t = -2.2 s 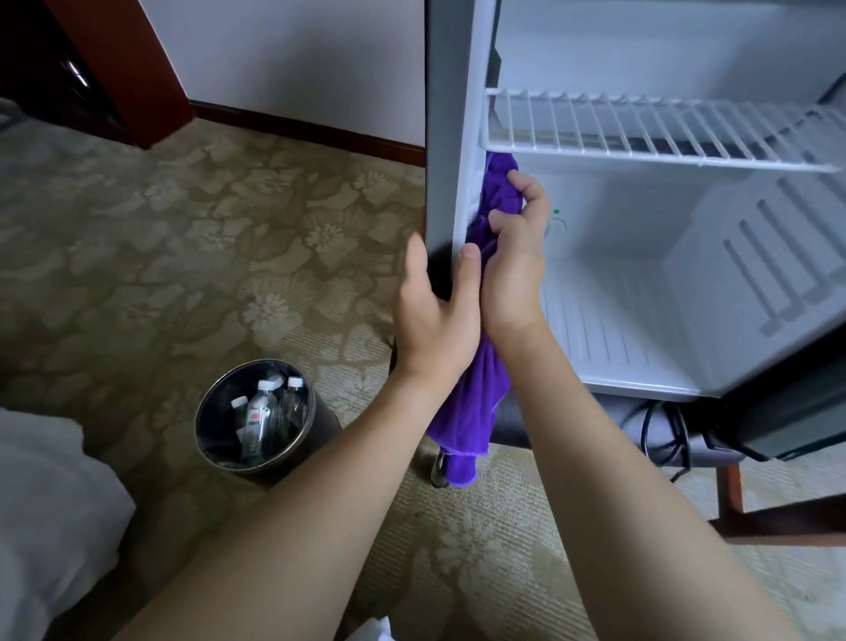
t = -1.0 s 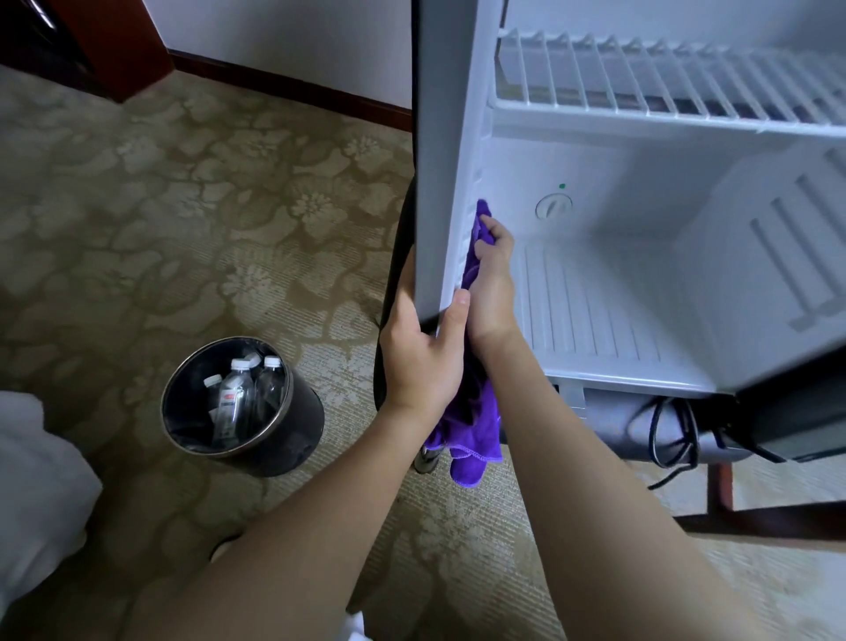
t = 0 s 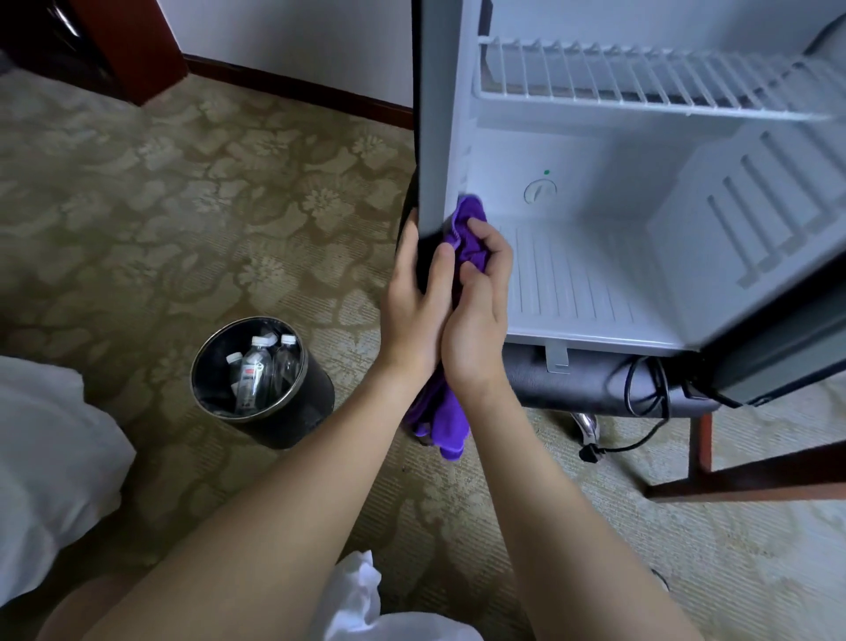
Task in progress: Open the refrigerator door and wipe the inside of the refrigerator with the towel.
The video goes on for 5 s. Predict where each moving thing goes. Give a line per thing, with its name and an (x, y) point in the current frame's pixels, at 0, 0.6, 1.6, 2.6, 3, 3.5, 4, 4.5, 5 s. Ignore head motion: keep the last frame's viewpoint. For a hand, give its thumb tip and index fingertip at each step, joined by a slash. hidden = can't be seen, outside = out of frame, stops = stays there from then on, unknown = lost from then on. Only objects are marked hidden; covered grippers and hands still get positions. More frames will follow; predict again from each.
purple towel: (447, 337) (453, 296) (465, 332) (462, 361) (492, 315) (593, 375) (780, 438) (799, 369) (785, 314)
left hand: (443, 243)/(423, 218) (442, 199)/(406, 180) (436, 257)/(422, 242) (460, 290)/(437, 280) (502, 288)/(485, 293) (621, 294)/(633, 311) (820, 323)/(816, 357) outside outside
right hand: (468, 271)/(463, 231) (474, 182)/(478, 137) (465, 217)/(448, 205) (488, 326)/(463, 306) (522, 294)/(511, 252) (635, 281)/(612, 256) outside outside outside

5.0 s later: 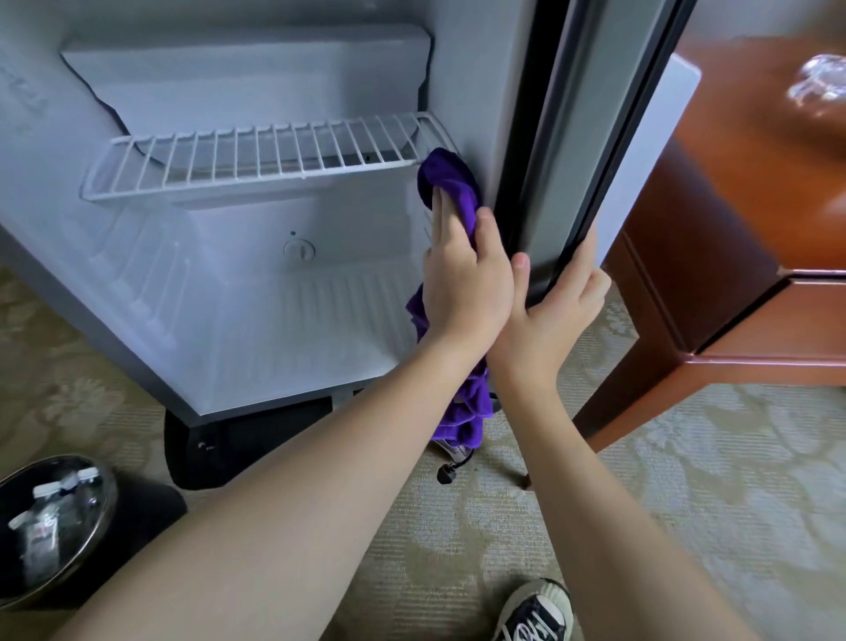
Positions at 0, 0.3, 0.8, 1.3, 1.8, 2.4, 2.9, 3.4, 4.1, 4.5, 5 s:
purple towel: (456, 317) (455, 318) (438, 314) (428, 315) (431, 367) (449, 338) (439, 336) (427, 342) (435, 389) (442, 387) (445, 377)
left hand: (480, 209)/(457, 185) (462, 210)/(448, 192) (429, 171)/(431, 166) (416, 178)/(405, 171) (420, 248)/(429, 253) (462, 286)/(461, 273) (426, 216)/(426, 213) (411, 227)/(400, 226) (429, 294)/(430, 300) (446, 336)/(454, 323) (426, 285)/(434, 281)
right hand: (525, 256)/(594, 228) (518, 257)/(584, 234) (520, 257)/(581, 244) (515, 266)/(578, 256) (510, 276)/(574, 269) (506, 276)/(568, 263) (506, 278)/(570, 267) (509, 280)/(575, 271) (503, 286)/(568, 282) (501, 286)/(567, 280) (513, 281)/(579, 278)

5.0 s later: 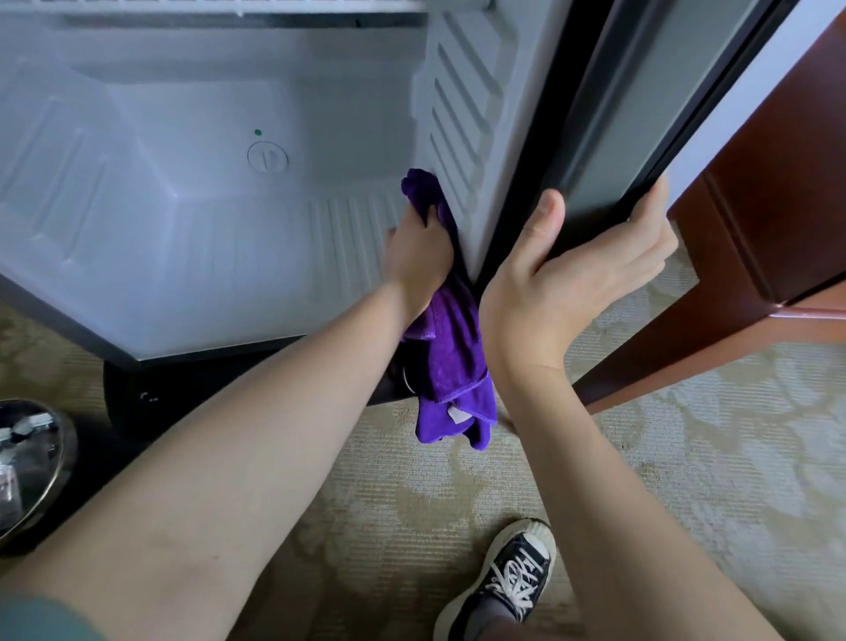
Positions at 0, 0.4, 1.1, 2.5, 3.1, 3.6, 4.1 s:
purple towel: (449, 324) (432, 297) (425, 270) (407, 243) (411, 268) (373, 193) (373, 171)
left hand: (431, 208)/(439, 204) (419, 169)/(417, 177) (411, 97)/(425, 83) (403, 231)/(394, 198) (329, 268)/(307, 230) stops
right hand: (564, 195)/(657, 194) (569, 193)/(663, 189) (544, 212)/(642, 202) (420, 301)/(425, 241) (366, 211)/(397, 197) (395, 134)/(421, 125) (355, 125)/(391, 95)

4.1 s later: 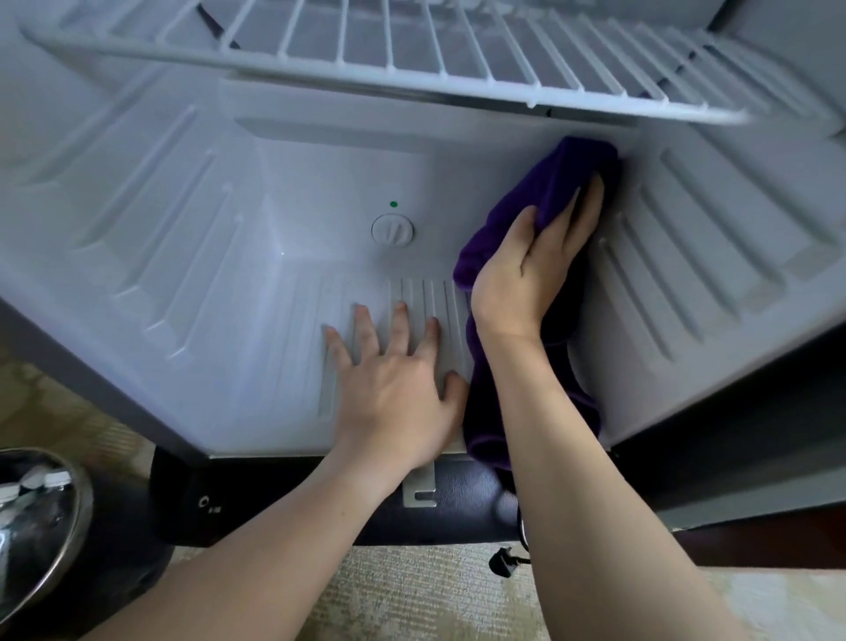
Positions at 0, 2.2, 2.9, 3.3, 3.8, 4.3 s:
purple towel: (529, 264) (373, 226) (482, 236) (497, 239) (475, 280) (396, 276)
left hand: (455, 366)/(432, 310) (392, 376)/(394, 349) (376, 369)/(360, 310) (374, 376)/(358, 311) (381, 379)/(362, 315) (387, 387)/(361, 339)
right hand: (527, 215)/(566, 186) (340, 242)/(329, 177) (452, 238)/(495, 200) (462, 244)/(525, 215) (422, 275)/(451, 280) (335, 272)/(365, 275)

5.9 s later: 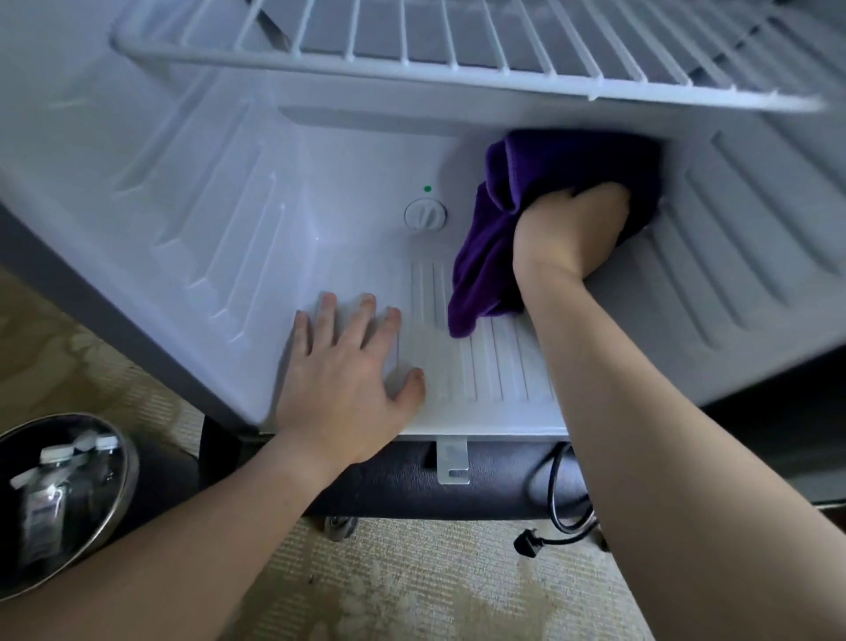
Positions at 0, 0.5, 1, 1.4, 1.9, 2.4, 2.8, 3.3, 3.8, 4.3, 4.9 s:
purple towel: (535, 205) (563, 140) (371, 122) (369, 123) (428, 139) (562, 167) (573, 182) (655, 231) outside (755, 21) outside
left hand: (416, 370)/(391, 312) (418, 368)/(392, 306) (411, 379)/(392, 316) (412, 377)/(385, 326) (415, 376)/(391, 314) (408, 373)/(386, 322) (406, 369)/(386, 322) (447, 264)/(423, 236) (471, 80)/(466, 2) (470, 115)/(452, 42) (460, 141)/(457, 55)
right hand: (584, 190)/(593, 192) (531, 131)/(577, 117) (327, 131)/(339, 155) (314, 134)/(321, 142) (396, 140)/(416, 132) (563, 152)/(620, 112) (590, 159)/(613, 154) (665, 216)/(656, 245) outside outside outside

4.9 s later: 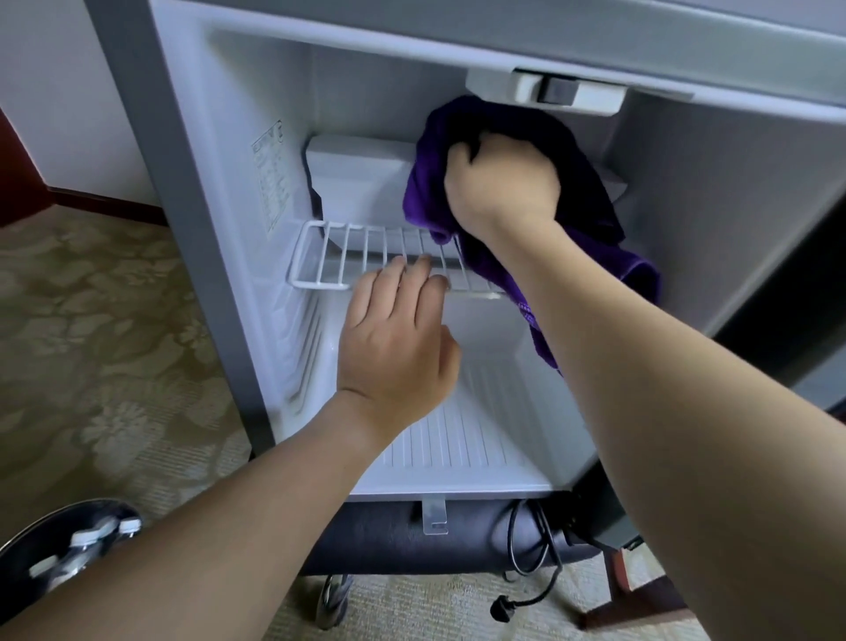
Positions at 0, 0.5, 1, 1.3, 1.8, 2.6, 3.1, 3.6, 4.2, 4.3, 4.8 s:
purple towel: (529, 211) (416, 163) (425, 179) (513, 218) (540, 225) (464, 192) (412, 167) (487, 211) (532, 227) (537, 228) (590, 220)
left hand: (429, 320)/(426, 282) (429, 308)/(423, 274) (446, 323)/(428, 283) (451, 318)/(425, 277) (448, 330)/(427, 280) (442, 340)/(429, 288) (446, 315)/(435, 270) (437, 336)/(424, 283) (440, 342)/(423, 285) (444, 345)/(424, 292) (560, 291)/(540, 210)
right hand: (466, 138)/(468, 169) (319, 128)/(334, 146) (376, 120)/(391, 144) (504, 135)/(519, 164) (557, 155)/(569, 178) (387, 148)/(398, 169) (325, 143)/(338, 148) (483, 137)/(491, 156) (561, 164)/(570, 187) (566, 177)/(573, 200) (590, 259)/(588, 281)

